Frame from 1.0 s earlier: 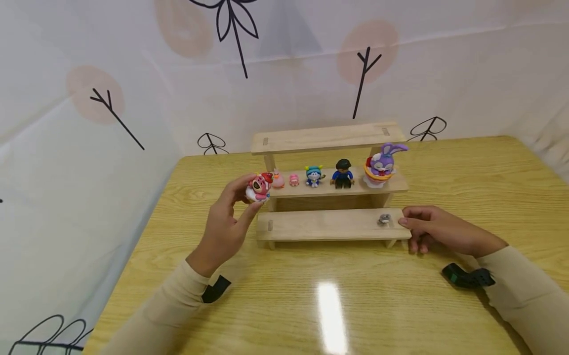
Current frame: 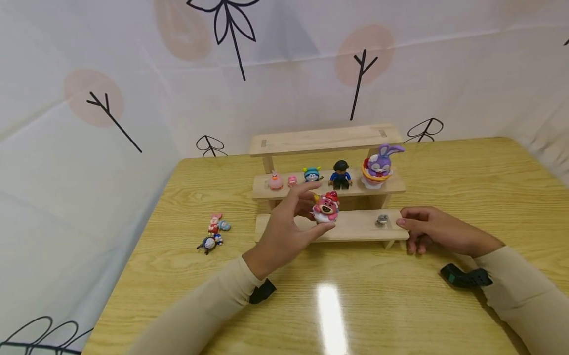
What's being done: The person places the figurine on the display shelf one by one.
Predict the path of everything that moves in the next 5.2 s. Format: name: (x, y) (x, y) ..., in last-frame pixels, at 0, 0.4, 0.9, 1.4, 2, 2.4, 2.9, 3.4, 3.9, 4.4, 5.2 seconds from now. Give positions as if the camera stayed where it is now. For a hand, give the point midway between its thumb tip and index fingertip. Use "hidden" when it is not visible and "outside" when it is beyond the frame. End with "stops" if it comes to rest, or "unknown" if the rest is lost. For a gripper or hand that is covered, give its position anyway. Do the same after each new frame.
pink bear figurine with red hat: (326, 208) (348, 210) (362, 210) stops
left hand: (336, 206) (362, 210) (375, 212) (375, 215) (376, 215) (375, 213) (367, 211) (307, 203) (243, 191) (223, 211) (226, 219)

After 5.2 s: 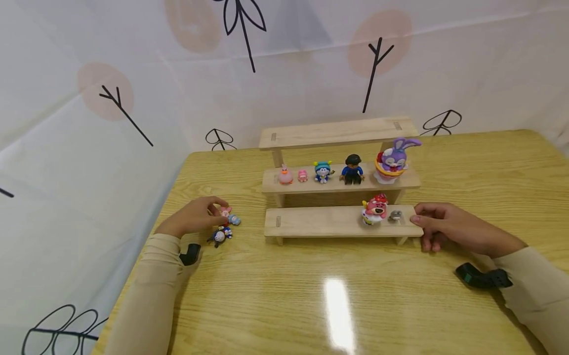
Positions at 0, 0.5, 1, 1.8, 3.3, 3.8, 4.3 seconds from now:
small pink piglet figurine: (225, 213) (226, 212) (228, 210) (229, 188) (304, 202) (331, 206) (340, 211)
left hand: (236, 213) (239, 214) (240, 214) (240, 187) (316, 203) (344, 208) (356, 211)

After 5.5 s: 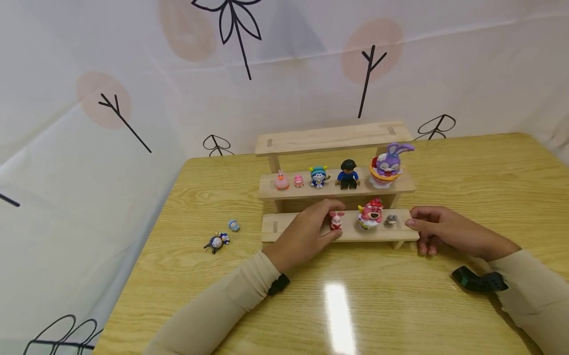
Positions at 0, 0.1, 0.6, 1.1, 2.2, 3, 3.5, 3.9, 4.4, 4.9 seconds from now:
small light blue figurine: (234, 226) (234, 226) (234, 226) (234, 226) (234, 226) (230, 220) (232, 219) (233, 213) (242, 213) (267, 212)
left hand: (352, 220) (352, 219) (325, 220) (282, 210) (246, 220) (244, 224) (247, 224) (247, 217) (256, 217) (281, 217)

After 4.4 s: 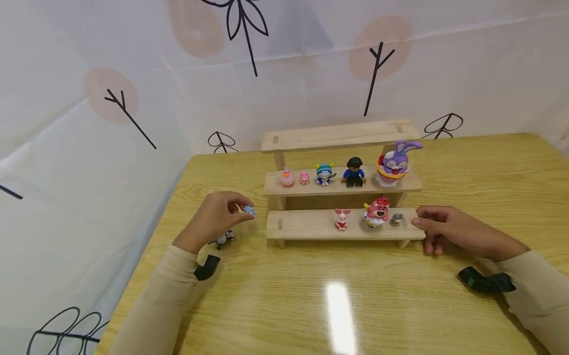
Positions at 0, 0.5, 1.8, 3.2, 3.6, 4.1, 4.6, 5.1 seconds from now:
small light blue figurine: (249, 210) (274, 209) (314, 219) (322, 220) stops
left hand: (261, 214) (287, 214) (328, 222) (335, 223) (334, 223) (331, 223) (323, 223) (311, 222)

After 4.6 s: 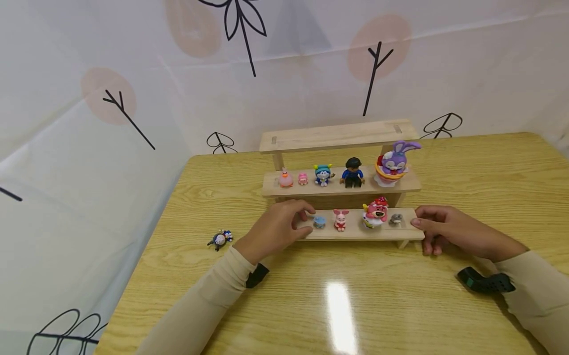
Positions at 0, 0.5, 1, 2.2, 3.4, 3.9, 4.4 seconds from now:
left hand: (322, 224) (309, 223) (294, 222) (245, 221) (234, 238) (235, 241) (238, 235)

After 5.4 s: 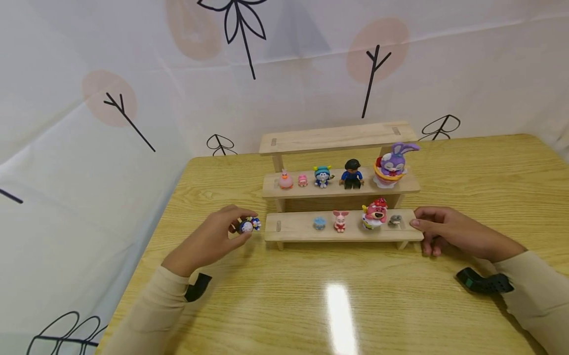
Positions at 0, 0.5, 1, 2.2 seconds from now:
black and blue long-eared figurine: (247, 226) (267, 224) (280, 223) hidden
left hand: (262, 226) (283, 223) (291, 224) unknown

